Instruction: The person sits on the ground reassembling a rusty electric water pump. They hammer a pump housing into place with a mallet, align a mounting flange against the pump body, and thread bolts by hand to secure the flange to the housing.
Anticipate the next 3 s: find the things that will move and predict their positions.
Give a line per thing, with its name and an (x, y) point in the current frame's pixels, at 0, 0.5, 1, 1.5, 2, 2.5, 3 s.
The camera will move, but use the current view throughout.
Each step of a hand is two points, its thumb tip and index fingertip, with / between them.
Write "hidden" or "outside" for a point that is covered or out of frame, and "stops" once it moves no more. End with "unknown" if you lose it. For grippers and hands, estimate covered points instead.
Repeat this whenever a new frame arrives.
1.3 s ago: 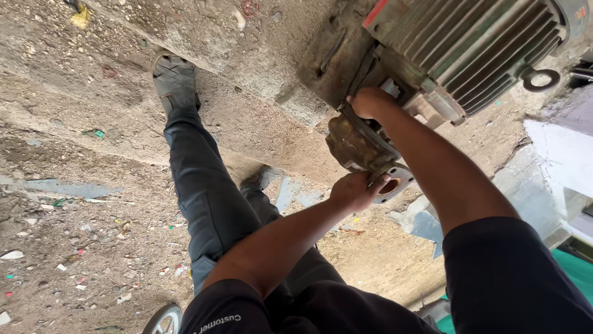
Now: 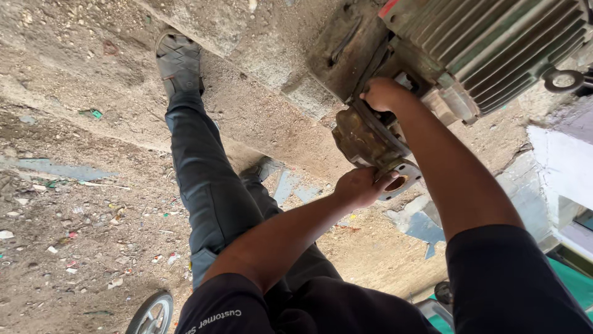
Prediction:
rusty pump housing with square flange: (371, 147) (371, 146) (371, 146) (366, 149) (360, 160) (340, 157) (344, 156)
left hand: (397, 175)/(387, 181) (397, 175)/(390, 179) (397, 175)/(388, 176) (390, 177)/(380, 182) (337, 161)/(333, 160) (337, 158)/(323, 146) (344, 162)/(329, 144)
right hand: (356, 92)/(369, 92) (362, 97)/(363, 94) (358, 92)/(368, 91) (360, 97)/(367, 95) (391, 177)/(394, 167) (374, 135)/(378, 125) (373, 135)/(381, 130)

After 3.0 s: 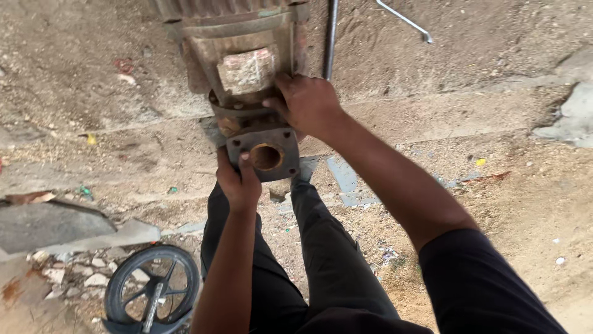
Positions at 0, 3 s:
rusty pump housing with square flange: (258, 141) (231, 176)
left hand: (244, 151)/(234, 139) (189, 210)/(181, 200)

